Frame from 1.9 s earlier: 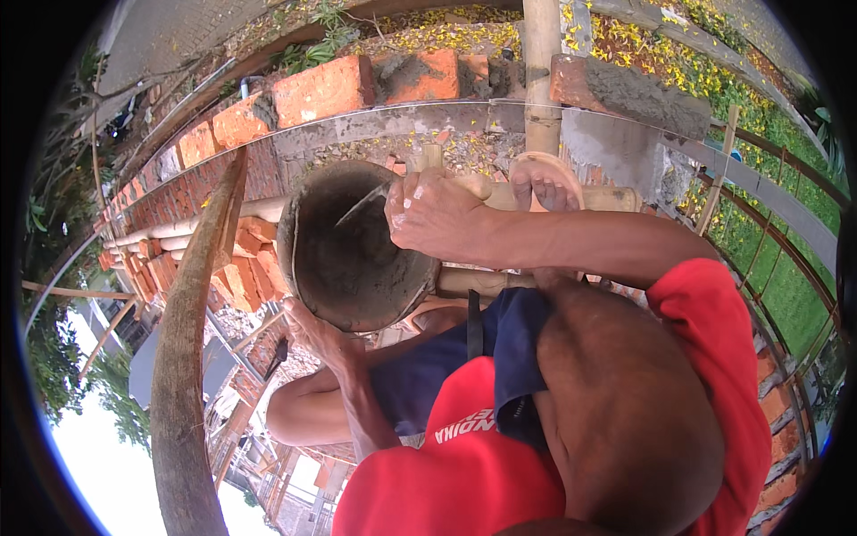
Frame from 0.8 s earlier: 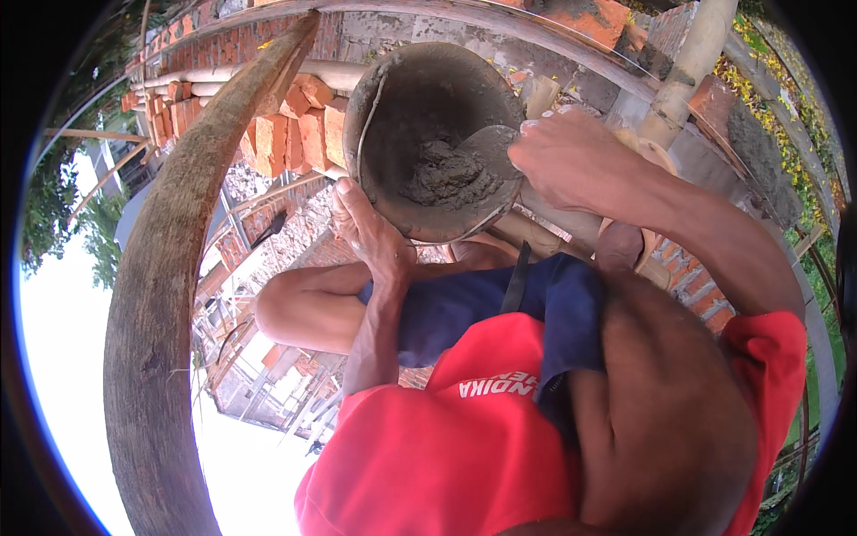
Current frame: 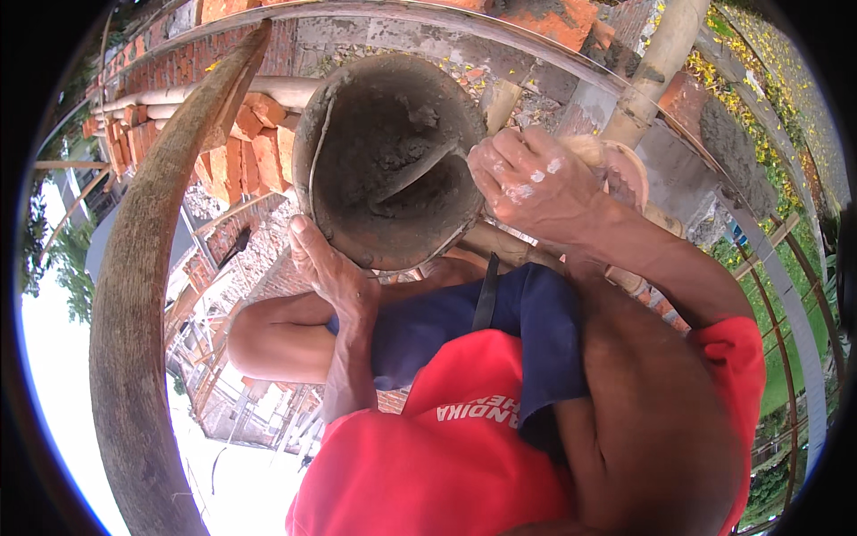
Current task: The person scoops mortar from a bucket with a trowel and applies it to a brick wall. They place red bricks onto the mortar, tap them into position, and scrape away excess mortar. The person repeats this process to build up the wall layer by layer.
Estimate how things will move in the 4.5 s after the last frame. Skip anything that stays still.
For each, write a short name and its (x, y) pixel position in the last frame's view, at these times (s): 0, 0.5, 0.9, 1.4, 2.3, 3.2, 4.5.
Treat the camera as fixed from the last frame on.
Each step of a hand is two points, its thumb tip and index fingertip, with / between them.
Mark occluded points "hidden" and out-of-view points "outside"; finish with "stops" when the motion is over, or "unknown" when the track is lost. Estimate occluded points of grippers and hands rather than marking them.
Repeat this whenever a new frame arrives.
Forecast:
steel trowel with wooden handle: (435, 157) (480, 169) (466, 189) (655, 172) (727, 202) (595, 188) (638, 209)
grey mortar bucket: (391, 161) (381, 169) (383, 171) (434, 157) (375, 163) (409, 193) (409, 193)
short red brick: hidden hidden hidden hidden hidden (215, 154) (780, 199)
left hand: (293, 225)/(318, 203) (301, 224)/(319, 200) (296, 219)/(319, 195) (328, 237)/(281, 212) (256, 221)/(273, 222) (229, 166)/(196, 152) (753, 231)/(784, 176)
right hand: (501, 177)/(498, 160) (535, 203)/(539, 201) (528, 209)/(533, 199) (692, 245)/(698, 222) (731, 271)/(738, 259) (620, 250)/(624, 236) (624, 248)/(627, 244)

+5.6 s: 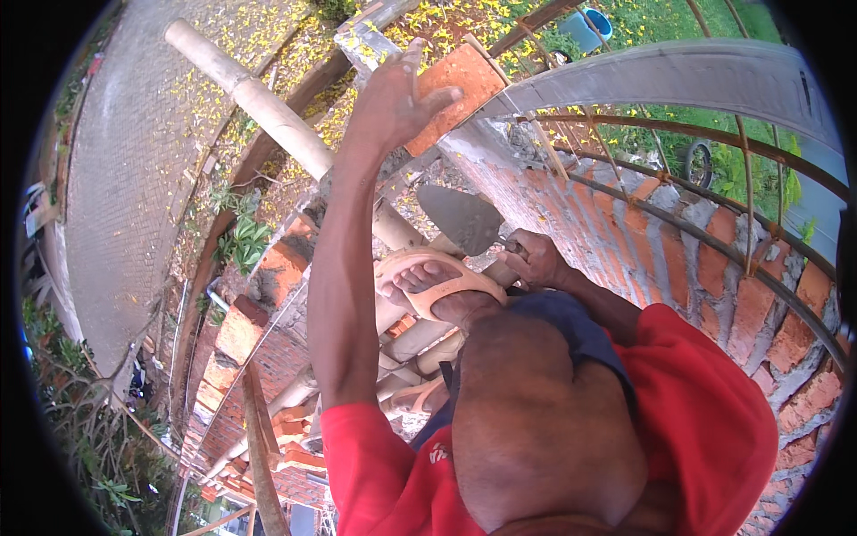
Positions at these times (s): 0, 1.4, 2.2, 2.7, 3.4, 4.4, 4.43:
steel trowel with wooden handle: (475, 225) (484, 105) (517, 173) (459, 204) (478, 166) (525, 194) (527, 192)
short red brick: (449, 94) (448, 96) (449, 93) (457, 89) (471, 79) (481, 79) (480, 78)
left hand: (461, 109)/(420, 46) (443, 103)/(421, 77) (451, 104)/(429, 63) (459, 103)/(442, 59) (454, 100)/(450, 79) (451, 82)/(453, 72) (450, 82)/(453, 73)
right hand: (504, 255)/(507, 245) (510, 117)/(503, 142) (569, 204)/(553, 230) (484, 191)/(470, 212) (505, 150)/(481, 173) (561, 214)/(549, 229) (563, 214)/(552, 229)

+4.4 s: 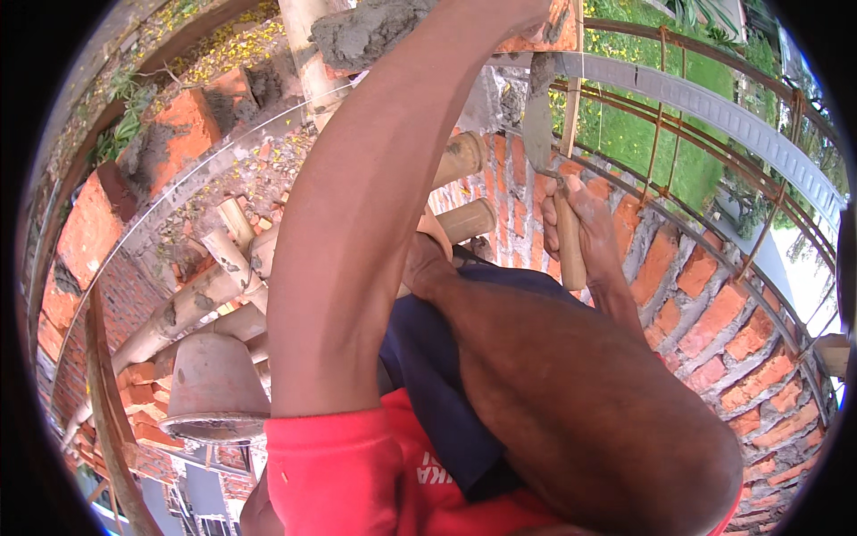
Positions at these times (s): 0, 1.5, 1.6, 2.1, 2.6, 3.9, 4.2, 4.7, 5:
steel trowel with wooden handle: (540, 145) (244, 421) (265, 410) (283, 269) (279, 274) (304, 274) (302, 277) (302, 268) (373, 205)
short red brick: (542, 27) (521, 16) stops
long red brick: hidden hidden hidden hidden (149, 410) (361, 18) (361, 36) (376, 30) (370, 33)
left hand: (515, 11)/(516, 7) (177, 477)/(162, 469) (170, 460)/(150, 465) (136, 409)/(142, 411) (127, 414)/(136, 400) (319, 81)/outside (326, 96)/(374, 17) (333, 95)/(397, 21) (369, 29)/outside
right hand: (575, 180)/(546, 190) (296, 383)/(278, 379) (310, 364)/(285, 367) (375, 271)/(341, 244) (358, 295)/(334, 256) (353, 286)/(350, 262) (348, 286)/(343, 255) (352, 282)/(333, 238) (461, 247)/(446, 210)

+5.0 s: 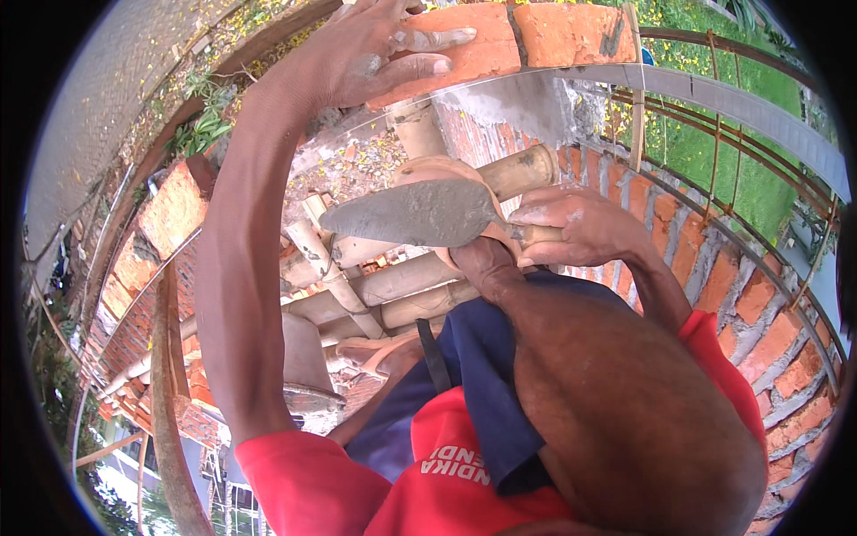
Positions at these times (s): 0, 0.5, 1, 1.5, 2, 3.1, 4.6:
steel trowel with wooden handle: (449, 214) (636, 76) (548, 59) (539, 55) (553, 43) outside outside
left hand: (436, 52)/(462, 17) (441, 57)/(446, 10) (440, 58)/(449, 15) (443, 56)/(453, 13) (444, 68)/(445, 18) (516, 103)/(514, 54) (503, 80)/(503, 51)
right hand: (528, 260)/(517, 224) (618, 169)/(631, 130) (581, 146)/(580, 92) (578, 144)/(572, 86) (588, 130)/(588, 82) outside outside

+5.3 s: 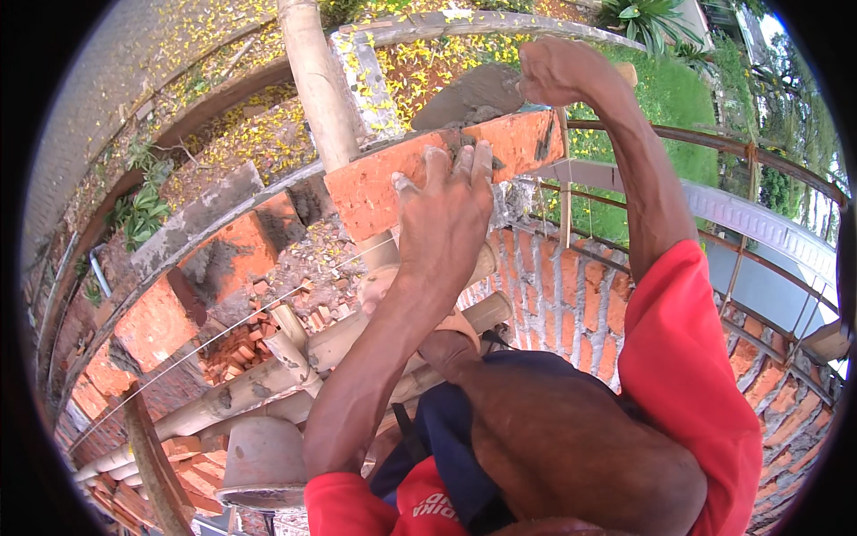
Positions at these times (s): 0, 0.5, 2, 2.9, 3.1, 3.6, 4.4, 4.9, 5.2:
steel trowel with wooden handle: (495, 88) (435, 83) (509, 167) (595, 212) (606, 206) (607, 210) (589, 206) (595, 209) (521, 184)
long red brick: (394, 182) (394, 182) (399, 181) (407, 183) (409, 182) (411, 184) (412, 185) (392, 178) (392, 178)
left hand: (456, 197)/(475, 143) (455, 189)/(464, 147) (433, 168)/(430, 121) (426, 168)/(411, 141) (425, 171)/(409, 143) (422, 169)/(407, 140) (423, 162)/(407, 129) (414, 133)/(392, 91) (242, 379)/(225, 346)
right hand: (527, 82)/(537, 67) (479, 78)/(509, 97) (506, 226)/(505, 221) (597, 235)/(603, 216) (606, 233)/(614, 218) (607, 237)/(613, 220) (615, 256)/(620, 239) (616, 273)/(620, 255) (565, 265)/(567, 240)

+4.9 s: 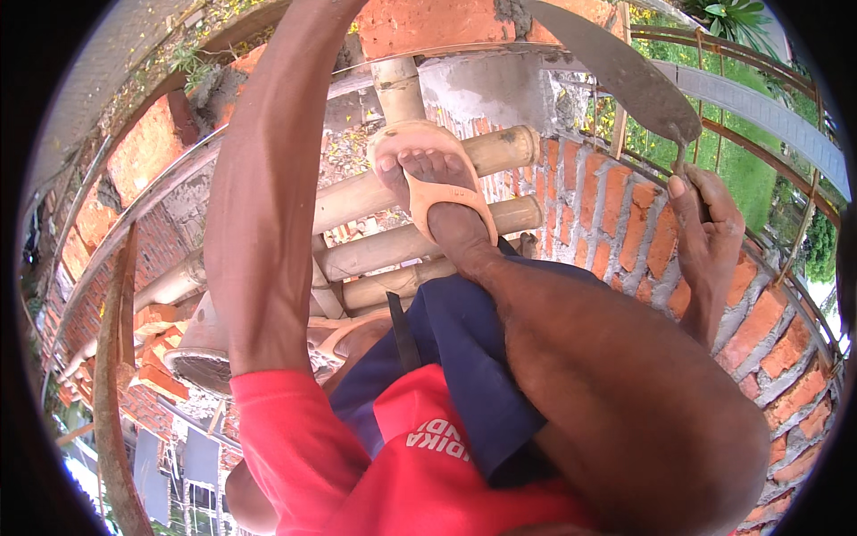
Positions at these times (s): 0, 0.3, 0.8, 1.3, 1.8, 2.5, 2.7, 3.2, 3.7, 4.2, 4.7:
steel trowel with wooden handle: (656, 105) (574, 44) (363, 116) (225, 233) (305, 279) (432, 136) (646, 61) (585, 97) (595, 110) (619, 93) (575, 75)
grey mortar bucket: (204, 348) (204, 348) (204, 348) (200, 356) (203, 367) (234, 312) stops
left hand: outside (189, 165)/(185, 126) (194, 416)/(220, 404) (209, 385)/(215, 373) (231, 379)/(227, 369) (209, 407)/(214, 397) (212, 404)/(213, 393) (218, 398)/(206, 392) (207, 398)/(217, 394) (199, 408)/(216, 396) (197, 408)/(214, 395)
right hand: (674, 182)/(680, 170) (617, 142)/(622, 122) (472, 141)/(466, 107) (301, 228)/(284, 210) (345, 260)/(355, 245) (521, 173)/(520, 152) (659, 127)/(669, 123) (628, 138)/(607, 168) (636, 151)/(644, 183) (643, 145)/(642, 172) (602, 124)/(603, 146)

